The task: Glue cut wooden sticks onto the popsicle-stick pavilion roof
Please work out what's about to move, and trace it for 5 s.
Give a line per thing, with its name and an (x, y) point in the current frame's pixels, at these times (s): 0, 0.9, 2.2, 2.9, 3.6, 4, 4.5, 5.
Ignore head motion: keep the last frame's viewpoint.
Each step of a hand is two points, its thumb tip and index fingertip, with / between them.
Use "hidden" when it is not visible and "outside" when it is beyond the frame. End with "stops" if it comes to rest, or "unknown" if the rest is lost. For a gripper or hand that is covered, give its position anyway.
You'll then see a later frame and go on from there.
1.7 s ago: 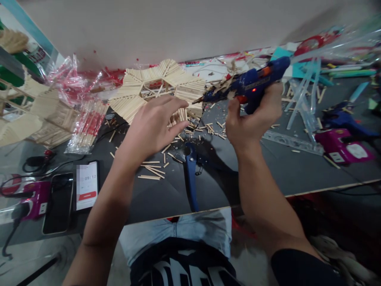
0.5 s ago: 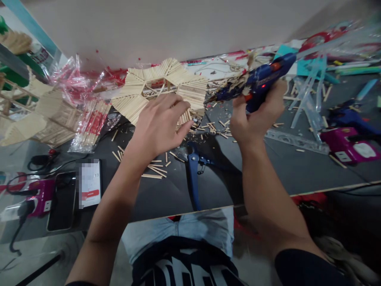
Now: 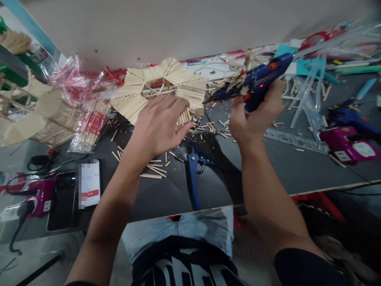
blue hot glue gun with orange trigger: (256, 82) (252, 83) (249, 83) (260, 80) (229, 107) (227, 108) (223, 111) (223, 110)
left hand: (195, 124)/(188, 111) (197, 121)/(189, 113) (197, 128)/(188, 111) (149, 121)/(150, 122) (130, 138)/(136, 141) (138, 156)/(139, 155) (160, 157)/(159, 155) (173, 161)/(169, 159)
right hand: (238, 99)/(249, 93) (234, 102)/(247, 95) (232, 102)/(244, 95) (240, 96)/(254, 95) (221, 112)/(228, 113) (221, 113)/(229, 110) (218, 113)/(224, 107) (215, 113)/(221, 107)

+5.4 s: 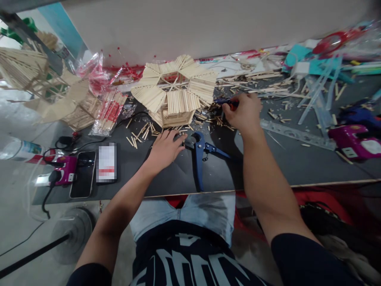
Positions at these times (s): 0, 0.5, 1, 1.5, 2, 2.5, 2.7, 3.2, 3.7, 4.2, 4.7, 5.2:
short wooden stick: hidden hidden hidden hidden (179, 138) (199, 143) (219, 135) (232, 130) (227, 117) (221, 111) (202, 107) (202, 103)
left hand: (183, 147)/(185, 136) (176, 145)/(181, 142) (177, 147)/(179, 146) (181, 142)/(180, 142) (179, 136)/(171, 141) (202, 142)/(187, 141) (223, 133)/(206, 132) (226, 134)/(230, 128) (234, 121)/(224, 128) (229, 114)/(225, 129) (206, 110)/(210, 117) (203, 108)/(210, 113)
right hand: (224, 107)/(230, 101) (225, 105)/(229, 101) (226, 101)/(226, 99) (227, 99)/(226, 98) (225, 97)/(221, 96) (225, 94)/(220, 93) (227, 92)/(221, 92) (232, 87)/(228, 90) (232, 111)/(224, 116) (217, 105)/(220, 110) (206, 88)/(207, 87) (195, 100)/(199, 96)

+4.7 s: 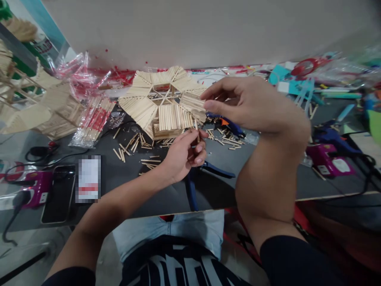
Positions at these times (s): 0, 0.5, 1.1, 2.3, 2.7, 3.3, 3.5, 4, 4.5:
right hand: (201, 107)/(202, 106) (189, 119)/(193, 114) (191, 117)/(192, 115) (189, 120)/(192, 115) (191, 118)/(191, 114) (195, 115)/(192, 114) (192, 118)/(192, 115) stops

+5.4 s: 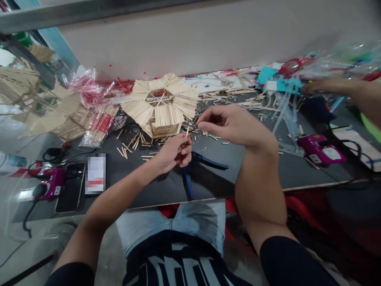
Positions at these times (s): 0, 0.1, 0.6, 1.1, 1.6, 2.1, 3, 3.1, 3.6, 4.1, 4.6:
short wooden stick: (188, 133) (183, 137) (167, 146) (168, 145) (167, 145) (167, 146) (168, 159) (170, 162) (176, 146) (172, 143) (175, 143)
left hand: (189, 138)/(188, 142) (183, 144)/(181, 149) (168, 150)/(166, 156) (167, 150)/(165, 154) (168, 149)/(166, 155) (166, 148)/(167, 154) (171, 154)/(180, 150) (171, 156)/(179, 152) (170, 150)/(167, 151) (167, 148)/(168, 144) (167, 148)/(166, 146)
right hand: (196, 128)/(198, 128) (188, 140)/(190, 137) (165, 147)/(169, 147) (166, 146)/(171, 147) (166, 146)/(171, 147) (165, 146)/(171, 146) (168, 154)/(175, 155) (169, 156)/(175, 157) (173, 140)/(173, 149) (173, 141)/(179, 145) (184, 183)/(204, 155)

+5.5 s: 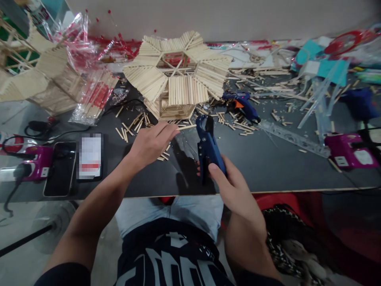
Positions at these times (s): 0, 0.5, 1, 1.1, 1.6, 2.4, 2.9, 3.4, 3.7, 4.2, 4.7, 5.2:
blue-handled cutter: (208, 145) (192, 145) (192, 145) (192, 145) (190, 144) (188, 144) (185, 143) (182, 140) (186, 138) (190, 148) (185, 148) (185, 148)
short wooden stick: (186, 127) (184, 131) (185, 132) (184, 132) (182, 132) (180, 132) (178, 131) (176, 129) (175, 129) (177, 130) (182, 139) (178, 140)
left hand: (176, 133)/(174, 131) (179, 136)/(177, 133) (180, 137)/(178, 134) (180, 137)/(178, 134) (179, 136)/(177, 134) (176, 136)/(177, 132) (175, 134)/(176, 133) (172, 134)/(171, 133) (170, 132)/(171, 132) (172, 132)/(176, 127) (181, 139)/(185, 137) (179, 135)/(172, 136)
right hand: (209, 164)/(204, 161) (196, 166)/(191, 156) (196, 167)/(191, 156) (195, 167)/(190, 156) (189, 166)/(188, 157) (186, 165)/(186, 157) (180, 162)/(183, 160) (182, 156)/(184, 157) (186, 154)/(188, 159) (186, 160)/(200, 148) (189, 146)/(186, 137) (180, 144)/(181, 145)

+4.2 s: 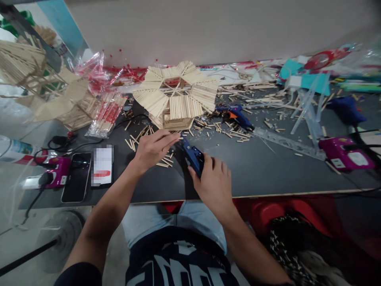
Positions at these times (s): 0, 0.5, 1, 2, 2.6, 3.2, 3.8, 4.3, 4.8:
short wooden stick: (180, 139) (184, 146) (181, 147) (205, 110) (202, 109) (201, 108) (202, 106) (206, 105) hidden
left hand: (175, 141)/(179, 136) (183, 146)/(187, 144) (182, 143)/(176, 144) (187, 149)/(183, 151) (187, 152)/(186, 154) (197, 121)/(192, 108) (200, 115)/(201, 115) (201, 115)/(202, 114) (206, 113)/(210, 114)
right hand: (190, 166)/(202, 155) (191, 151)/(187, 144) (183, 150)/(184, 151) (204, 116)/(201, 108) (205, 116)/(200, 107) (203, 115)/(198, 106) (203, 116)/(201, 105) (206, 113)/(205, 103) unknown

